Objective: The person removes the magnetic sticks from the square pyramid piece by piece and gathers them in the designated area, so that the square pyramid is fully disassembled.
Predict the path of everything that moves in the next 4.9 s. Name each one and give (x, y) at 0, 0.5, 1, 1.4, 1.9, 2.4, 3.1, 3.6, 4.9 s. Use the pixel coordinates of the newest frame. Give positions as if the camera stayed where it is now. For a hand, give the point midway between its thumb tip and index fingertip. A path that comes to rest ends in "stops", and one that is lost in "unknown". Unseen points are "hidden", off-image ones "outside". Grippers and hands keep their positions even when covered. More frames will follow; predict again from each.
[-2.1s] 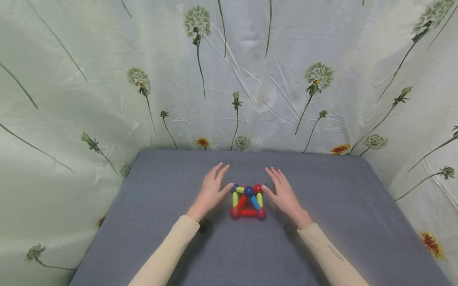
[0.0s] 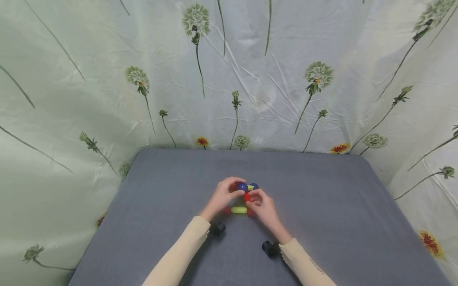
blue magnetic ball: (243, 188) (243, 186) (244, 189) (245, 188) (246, 188) (247, 192) (238, 178) (226, 170) (228, 168)
light blue magnetic stick: (233, 201) (235, 199) (236, 193) stops
red magnetic stick: (248, 198) (248, 198) (244, 205) (235, 202) (237, 202) (235, 205) stops
lime green magnetic stick: (250, 188) (251, 187) (252, 194) (250, 198) (249, 203) (248, 207) stops
red magnetic ball: (227, 211) (227, 209) hidden hidden hidden hidden hidden (231, 191) (231, 191)
lime green magnetic stick: (239, 211) (240, 209) (233, 209) hidden hidden hidden (229, 202) stops
red magnetic ball: (251, 213) (252, 213) (244, 219) (230, 212) (229, 211) (227, 213) stops
red magnetic stick: hidden hidden (251, 209) (242, 210) (242, 212) (240, 215) stops
blue magnetic ball: (255, 188) (255, 188) (255, 197) (255, 205) (255, 215) (253, 219) stops
left hand: (243, 187) (243, 185) (243, 188) (246, 188) (246, 188) (246, 192) (236, 178) (224, 170) (222, 169)
right hand: (245, 200) (246, 202) (251, 196) (248, 199) (252, 197) (251, 194) stops

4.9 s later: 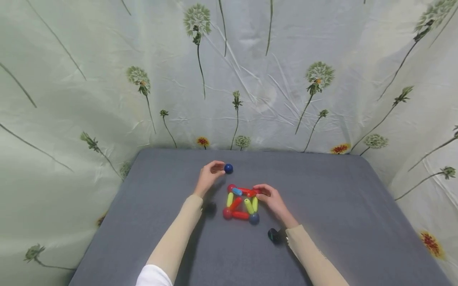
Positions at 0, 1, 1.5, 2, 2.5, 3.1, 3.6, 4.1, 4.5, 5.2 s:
light blue magnetic stick: (237, 191) (240, 192) (209, 177) (202, 171) stops
red magnetic stick: (235, 204) (235, 204) (235, 204) (235, 204) (235, 204) (238, 207) (238, 205) (213, 187) (201, 178) (201, 175)
left hand: (223, 169) (237, 193) (209, 178) (200, 172) (207, 176) (237, 211) (237, 208) (211, 189) (196, 179) (196, 173)

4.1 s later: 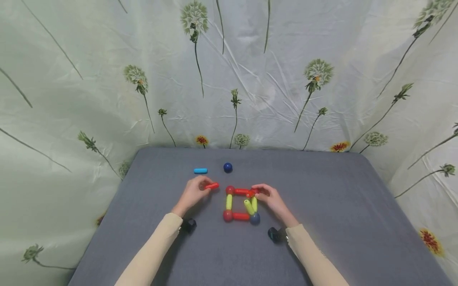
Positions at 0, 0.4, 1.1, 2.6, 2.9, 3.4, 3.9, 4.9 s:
red magnetic stick: (212, 186) (200, 177) stops
red magnetic stick: (250, 194) (250, 194) (250, 194) (218, 183) (200, 180) stops
lime green magnetic stick: (248, 207) (248, 207) (248, 207) (248, 207) (248, 207) (248, 207) (248, 207) (220, 190)
left hand: (210, 188) (195, 178) (194, 172) (213, 183) (192, 180) (192, 177) (231, 194) (214, 191)

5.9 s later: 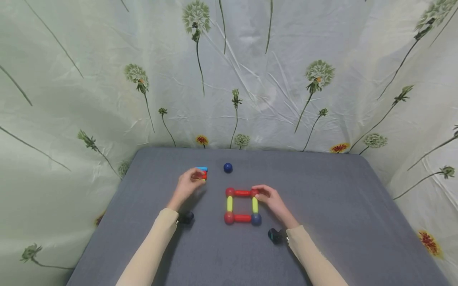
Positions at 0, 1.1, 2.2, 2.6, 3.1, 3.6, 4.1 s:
red magnetic ball: (230, 192) (231, 182) (237, 173) stops
red magnetic stick: (243, 193) (243, 193) (243, 193) (243, 194) (239, 190) (206, 186) (200, 186)
left hand: (202, 180) (231, 183) (233, 172) (238, 194) (236, 193) (200, 187) (200, 186)

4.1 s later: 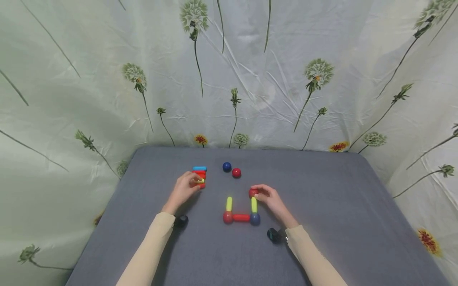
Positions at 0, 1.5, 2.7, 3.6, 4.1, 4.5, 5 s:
lime green magnetic stick: (229, 204) (198, 190) stops
red magnetic ball: (228, 218) (228, 218) (225, 181) (225, 176) stops
red magnetic stick: (241, 218) (241, 218) (241, 218) (241, 218) (242, 218) (232, 210) (198, 195)
left hand: (199, 186) (199, 191) (224, 180) (237, 214) (243, 220) (229, 210) (193, 198)

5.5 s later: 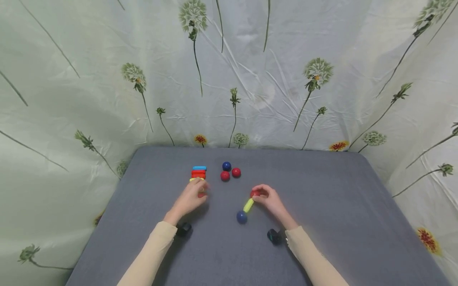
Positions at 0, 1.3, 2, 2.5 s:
blue magnetic ball: (242, 217) (230, 184) stops
left hand: (206, 195) (230, 184) (243, 205) (237, 203)

